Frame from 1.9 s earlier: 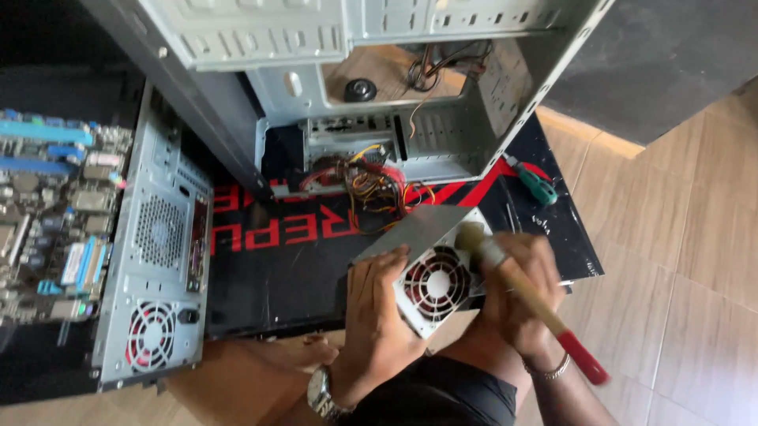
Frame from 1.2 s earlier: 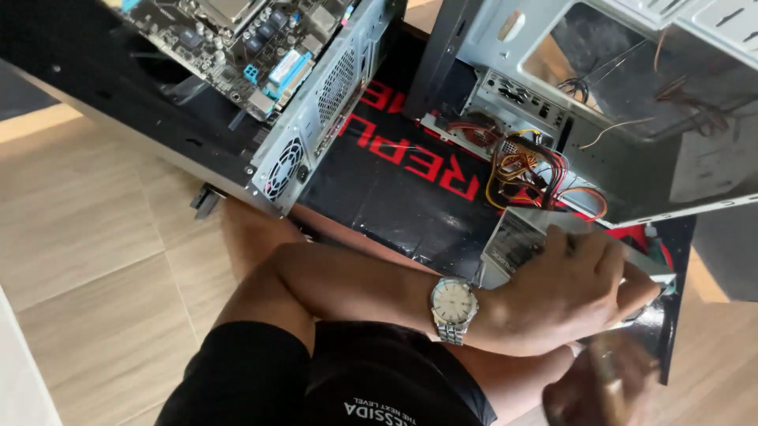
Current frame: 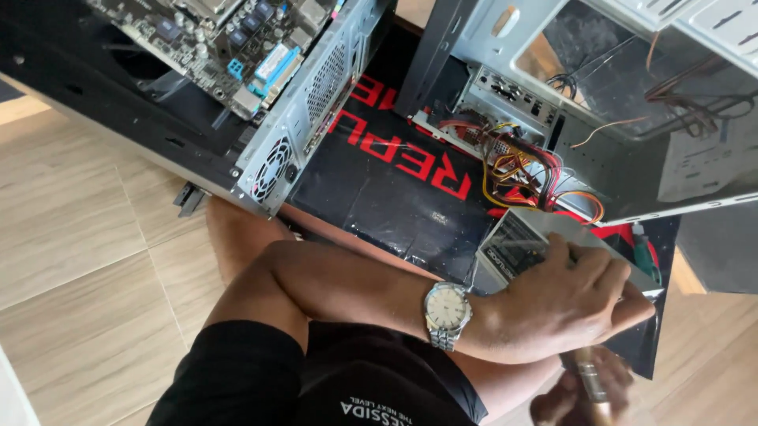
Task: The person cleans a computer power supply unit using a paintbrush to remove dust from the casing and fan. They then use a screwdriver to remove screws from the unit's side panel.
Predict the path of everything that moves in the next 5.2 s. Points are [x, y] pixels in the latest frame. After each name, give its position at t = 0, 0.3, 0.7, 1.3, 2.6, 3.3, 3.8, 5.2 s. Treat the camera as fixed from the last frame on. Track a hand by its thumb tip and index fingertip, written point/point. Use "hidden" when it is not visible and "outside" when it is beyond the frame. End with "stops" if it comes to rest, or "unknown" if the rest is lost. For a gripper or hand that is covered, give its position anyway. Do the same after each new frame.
gray power supply unit: [542, 257] [541, 257] [538, 253] [534, 253] [586, 249] [556, 236] [549, 225] [486, 242]
red-tipped wooden paintbrush: [592, 388] [590, 388] [640, 377] [650, 379] [594, 376] [592, 303] [570, 278] [456, 372]
left hand: [632, 294]/[618, 286] [613, 282]/[612, 286] [610, 285]/[612, 288] [598, 284]/[605, 283] [566, 292]/[548, 205] [539, 249]/[528, 189] [513, 239]/[507, 186] [467, 322]/[442, 226]
right hand: [580, 349]/[583, 345] [576, 356]/[583, 341] [608, 346]/[601, 331] [617, 347]/[619, 314] [575, 332]/[589, 326] [526, 275]/[529, 264] [551, 258]/[556, 261] [475, 321]/[455, 297]

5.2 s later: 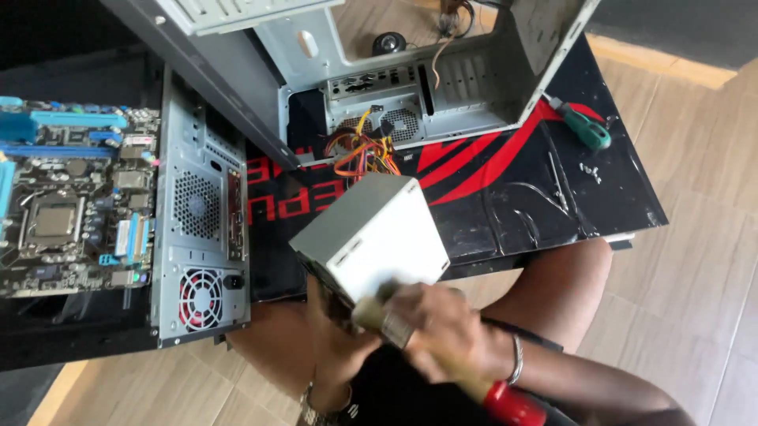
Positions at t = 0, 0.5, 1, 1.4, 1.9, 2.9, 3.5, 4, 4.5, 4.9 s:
gray power supply unit: [373, 240] [373, 216] [365, 231] [347, 242] [336, 245] [412, 240] [429, 221] [424, 244] [405, 229] [402, 216]
red-tipped wooden paintbrush: [444, 355] [464, 351] [478, 288] [518, 184] [478, 161] [450, 149] stops
left hand: [391, 320]/[337, 251] [365, 284]/[366, 248] [338, 286]/[351, 235] [310, 299]/[319, 251] [323, 311]/[296, 242] [384, 284]/[406, 194] [410, 261]/[416, 161] [409, 306]/[393, 265] [385, 274]/[394, 265] [409, 278]/[396, 257]
right hand: [431, 301]/[404, 291] [452, 319]/[435, 288] [449, 288]/[436, 265] [477, 199]/[496, 155] [472, 180]/[487, 163] [481, 185]/[476, 165] [499, 207]/[496, 197] [500, 254]/[472, 238] [468, 246]/[452, 221] [471, 234]/[453, 204]

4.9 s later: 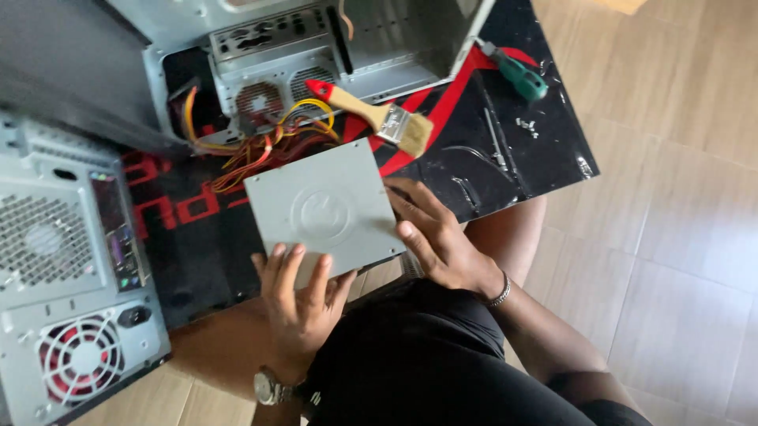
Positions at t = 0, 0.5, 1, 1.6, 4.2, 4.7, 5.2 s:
green-handled screwdriver: [518, 75] [518, 75] [518, 75] [518, 75] hidden [528, 99] [512, 129]
thin metal screwdriver bit: [494, 138] [494, 138] [497, 136] [495, 136] [402, 256] [306, 258] [304, 265]
thick metal screwdriver bit: [477, 40] [477, 40] [477, 40] [477, 40] hidden [494, 76] [483, 73]
left hand: [347, 274]/[326, 259] [378, 275]/[364, 257] [385, 241]/[371, 222] [468, 271]/[463, 254] [373, 257]/[387, 238] [301, 264]/[329, 231] [305, 268]/[323, 239]
right hand: [404, 228]/[381, 190] [555, 148]/[551, 141] [502, 163]/[516, 142] [529, 150]/[525, 149] unknown

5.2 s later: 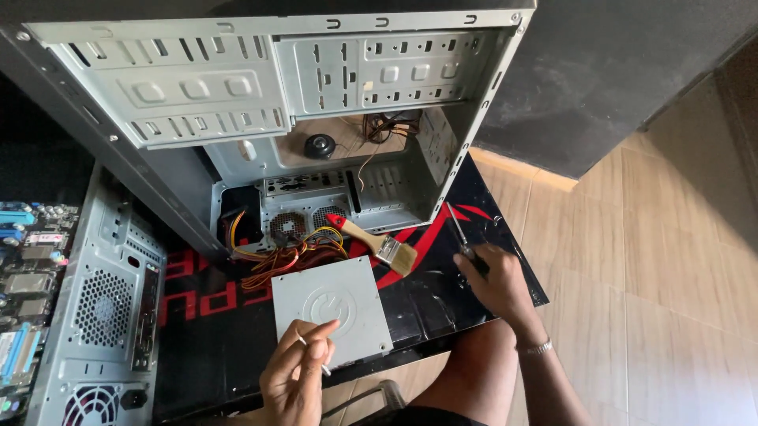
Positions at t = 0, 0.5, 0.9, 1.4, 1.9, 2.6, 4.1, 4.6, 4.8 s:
green-handled screwdriver: [477, 262] [417, 366] [412, 380] [410, 383] [523, 306] [481, 288] [415, 398] [403, 392] [403, 393]
thin metal screwdriver bit: [311, 353] [332, 364] [339, 380] [357, 381] [501, 263] [452, 256] [350, 379] [327, 397] [328, 402]
left hand: [319, 347]/[335, 325] [343, 359]/[358, 350] [357, 376]/[366, 368] [379, 380]/[384, 366] [338, 358]/[325, 341] [351, 349]/[341, 333] [312, 388]/[311, 376] [296, 404]/[297, 394] [294, 419]/[295, 397]
right hand: [458, 260]/[465, 258] [407, 378]/[397, 352] [390, 390]/[380, 356] [390, 398]/[384, 357] [498, 298]/[507, 289] [470, 280]/[470, 273] [407, 416]/[384, 364] [399, 407]/[384, 376] [400, 406]/[384, 377]

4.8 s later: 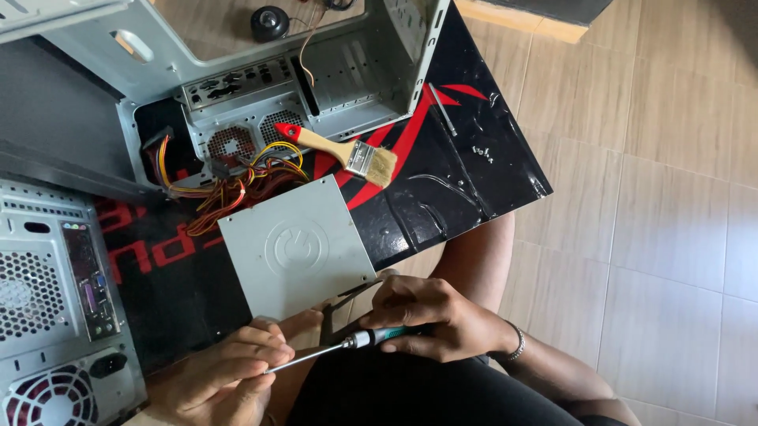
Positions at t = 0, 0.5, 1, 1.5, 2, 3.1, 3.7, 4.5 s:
green-handled screwdriver: [388, 334] [426, 315] [435, 270] [434, 262] [493, 236] [547, 214] [500, 207] [433, 227]
thin metal screwdriver bit: [303, 359] [327, 355] [348, 333] [351, 332] [406, 282] [442, 242] [392, 256] [347, 268]
left hand: [272, 375]/[266, 358] [289, 387]/[290, 363] [322, 371]/[321, 348] [348, 364]/[326, 327] [348, 304]/[323, 253] [337, 294]/[301, 282] [327, 294]/[330, 280] [325, 288]/[327, 278]
right hand: [386, 351]/[362, 324] [414, 340]/[406, 316] [438, 275]/[440, 230] [436, 267]/[439, 217] [495, 239]/[506, 197] [543, 212]/[586, 171] [493, 219]/[546, 163] [421, 234]/[453, 169]

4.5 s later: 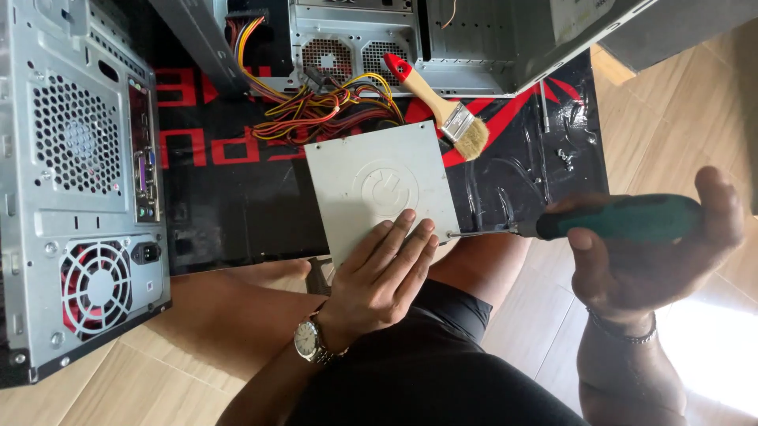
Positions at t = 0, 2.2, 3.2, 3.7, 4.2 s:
green-handled screwdriver: [618, 220] [600, 228] [560, 250] [564, 227] [558, 238]
thin metal screwdriver bit: [481, 233] [502, 232] [451, 237] [462, 233] [457, 231]
left hand: [429, 246]/[436, 237] [369, 264]/[307, 207] [342, 233]/[311, 206] [372, 259]/[311, 203] [376, 259]/[310, 202]
right hand: [580, 223]/[702, 169] [596, 220]/[565, 198] [575, 276]/[610, 256] [550, 240]/[559, 222] [572, 246]/[608, 220]

